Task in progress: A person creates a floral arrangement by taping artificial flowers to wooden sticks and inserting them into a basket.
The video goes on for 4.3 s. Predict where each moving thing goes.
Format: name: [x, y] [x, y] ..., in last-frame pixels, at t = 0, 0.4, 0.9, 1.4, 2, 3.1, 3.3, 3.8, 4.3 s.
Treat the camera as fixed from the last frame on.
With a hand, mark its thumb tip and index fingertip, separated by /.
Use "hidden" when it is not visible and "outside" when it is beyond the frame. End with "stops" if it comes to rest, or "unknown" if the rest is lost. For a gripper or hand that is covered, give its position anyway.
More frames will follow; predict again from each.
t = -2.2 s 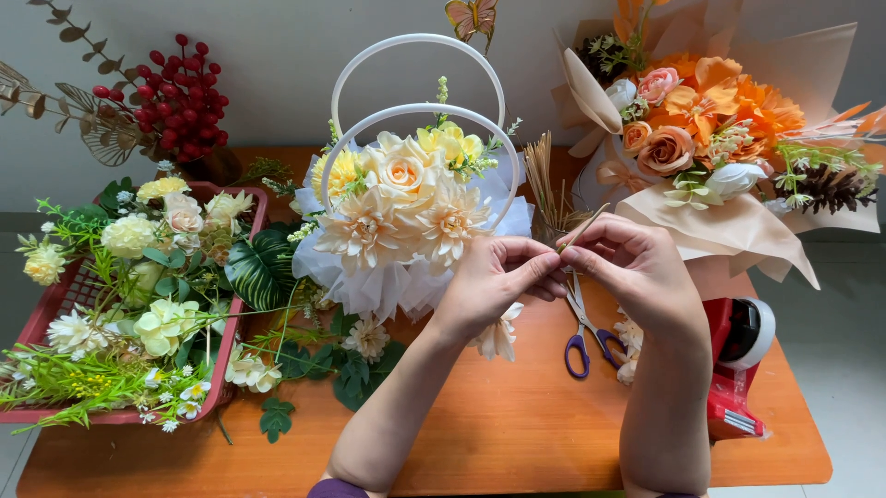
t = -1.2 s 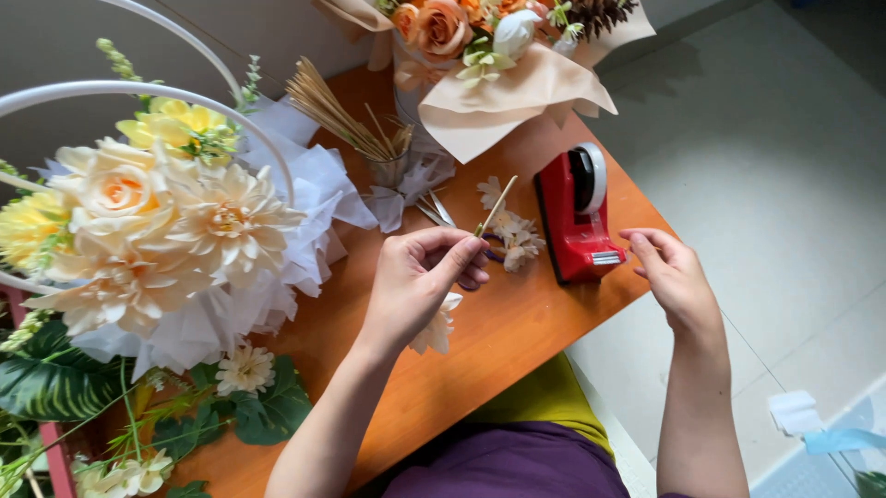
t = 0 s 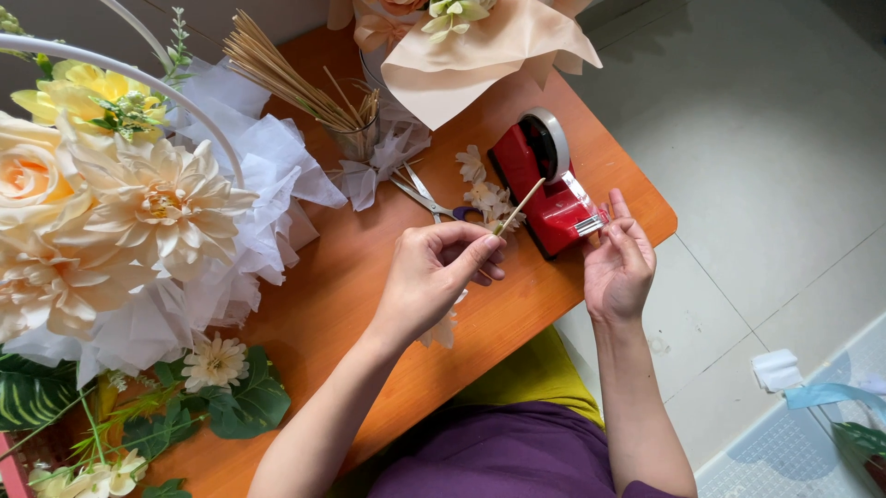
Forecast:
peach artificial dahlia on a wooden stick: [442, 326] [447, 326] [449, 328] [347, 290] [316, 297] [267, 323] [258, 334] [253, 345] [336, 376]
left hand: [494, 241]/[505, 247] [499, 246]/[509, 253] [504, 249]/[512, 258] [456, 226]/[465, 233] [409, 219]/[420, 223] [363, 244]/[380, 256] [345, 250]/[357, 253] [332, 263]/[339, 267] [346, 265]/[355, 288]
right hand: [615, 227]/[612, 238] [603, 240]/[599, 248] [592, 233]/[600, 243] [506, 243]/[507, 242] [425, 207]/[429, 214] [371, 248]/[363, 246] [357, 243]/[346, 242] [338, 252]/[337, 251] [342, 269]/[337, 264]

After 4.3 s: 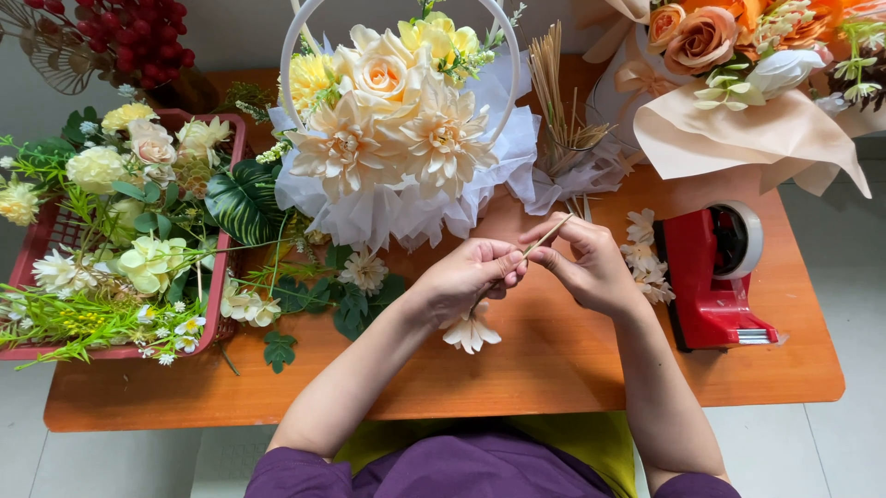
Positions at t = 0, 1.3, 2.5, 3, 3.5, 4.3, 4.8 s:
peach artificial dahlia on a wooden stick: [471, 332] [468, 334] [471, 334] [476, 330] [477, 343] [485, 334] [488, 339]
left hand: [524, 250]/[522, 272] [523, 252]/[528, 268] [524, 260]/[535, 277] [524, 258]/[536, 265] [526, 258]/[536, 270] [529, 264]/[534, 259] [527, 273]/[533, 268]
right hand: [527, 250]/[524, 245] [536, 258]/[532, 237] [529, 258]/[532, 258] [529, 255]/[539, 261] [524, 256]/[529, 260] [653, 250]/[657, 241] [771, 312]/[757, 308]

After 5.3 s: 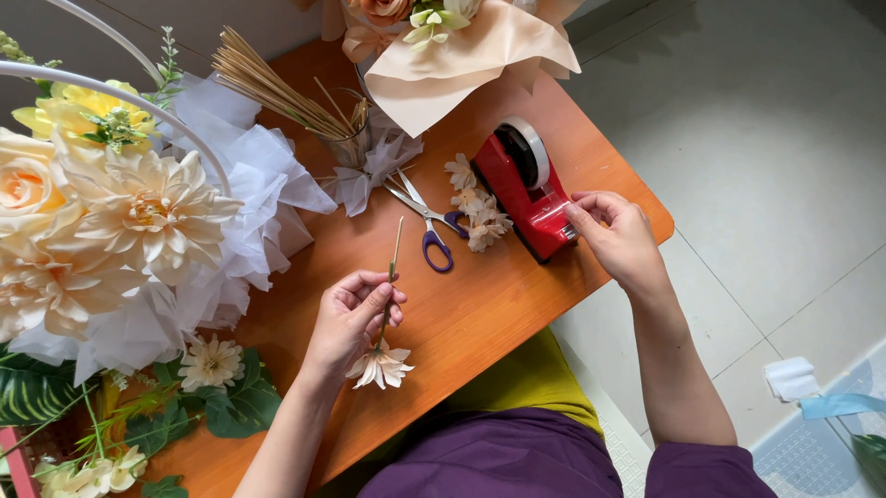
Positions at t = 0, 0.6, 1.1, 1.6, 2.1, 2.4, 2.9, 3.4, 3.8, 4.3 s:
peach artificial dahlia on a wooden stick: [379, 365] [377, 364] [378, 363] [375, 367] [356, 354] [347, 356] [353, 353] [336, 353] stops
left hand: [387, 285]/[394, 277] [384, 285]/[391, 277] [385, 285]/[391, 277] [379, 283]/[386, 275] [357, 273]/[362, 262] [355, 271]/[359, 259] [358, 272]/[362, 260] [346, 268]/[355, 270] stops
right hand: [568, 208]/[569, 214] [594, 209]/[590, 222] [588, 237]/[585, 250] [602, 244]/[608, 247] [385, 271]/[384, 275] [356, 270]/[357, 276] [358, 266]/[361, 271] [350, 268]/[354, 272] [348, 272]/[355, 272] [354, 264]/[360, 267]

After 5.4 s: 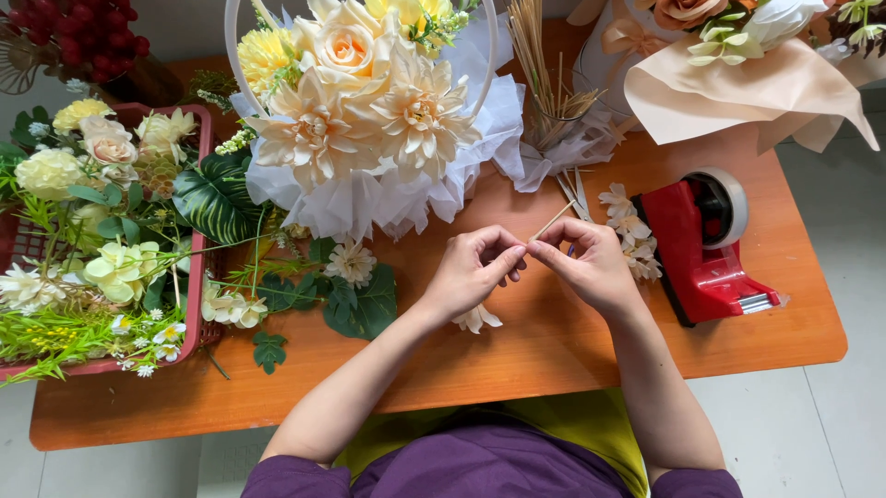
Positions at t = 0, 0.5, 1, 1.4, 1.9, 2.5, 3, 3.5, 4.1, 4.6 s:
peach artificial dahlia on a wooden stick: [478, 318] [476, 311] [478, 319] [480, 319] [482, 321] [480, 321] [491, 326] [472, 321] [447, 236] [601, 229]
left hand: [520, 250]/[526, 252] [508, 236]/[522, 246] [517, 243]/[523, 245] [519, 256]/[524, 251] [517, 248]/[523, 253] [511, 243]/[518, 242] [523, 253]/[525, 247] [520, 254]/[528, 254] [540, 283]/[528, 304] [449, 260]/[449, 250]
right hand: [529, 244]/[533, 247] [527, 247]/[526, 237] [529, 245]/[530, 241] [528, 246]/[530, 244] [526, 248]/[527, 246] [523, 243]/[522, 241] [521, 242]/[524, 241] [522, 249]/[526, 241] [559, 308]/[549, 309] [528, 283]/[524, 284]

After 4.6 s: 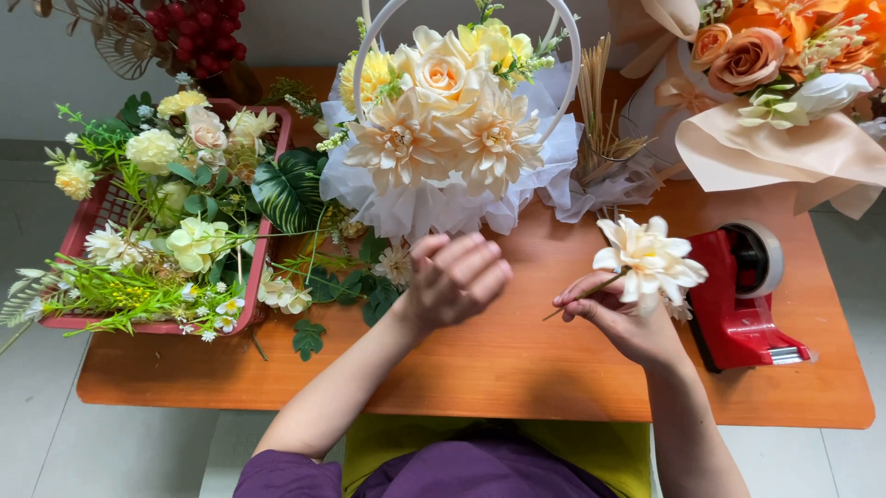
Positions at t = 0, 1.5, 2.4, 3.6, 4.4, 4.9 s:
peach artificial dahlia on a wooden stick: [647, 261] [489, 204] [480, 203] [480, 207] [470, 188] [472, 197]
left hand: [505, 271]/[508, 261] [465, 230]/[462, 213] [465, 232]/[459, 207] [465, 229]/[459, 206] [465, 228]/[453, 214] [459, 227]/[450, 201]
right hand: [570, 303]/[566, 304] [447, 194]/[458, 184] [445, 194]/[456, 187] [454, 195]/[465, 192] [443, 182]/[453, 183] [451, 186]/[462, 191]

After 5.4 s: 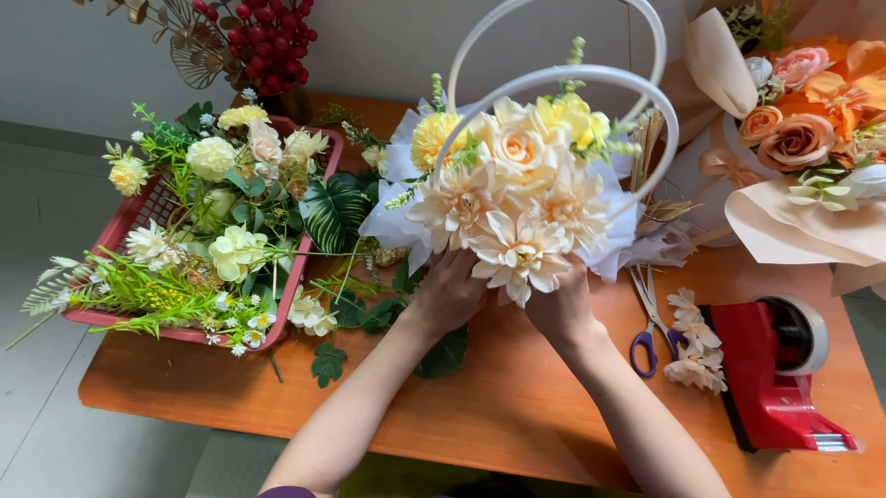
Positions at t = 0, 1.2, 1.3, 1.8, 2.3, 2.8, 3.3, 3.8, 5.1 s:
peach artificial dahlia on a wooden stick: [521, 253] [555, 326] [553, 324] [548, 317] [545, 309] [549, 319] [551, 315] [551, 305] [551, 305]
white flower basket with hoop handles: [509, 194] [537, 249] [536, 248] [538, 246] [540, 244] [540, 250] [539, 247] [541, 248] [554, 235]
left hand: [492, 269]/[499, 250] [508, 326]/[515, 327] [508, 327]/[515, 326] [513, 324]/[528, 313] [522, 319]/[515, 319] [528, 316]/[528, 304] [532, 335]/[526, 319] [524, 377]/[530, 330] [405, 266]/[397, 218]
right hand: [499, 245]/[509, 250] [528, 309]/[538, 321] [528, 309]/[538, 321] [526, 303]/[535, 317] [532, 294]/[541, 310] [547, 316]/[558, 327] [548, 310]/[566, 324] [567, 343]/[594, 327] [666, 305]/[625, 271]

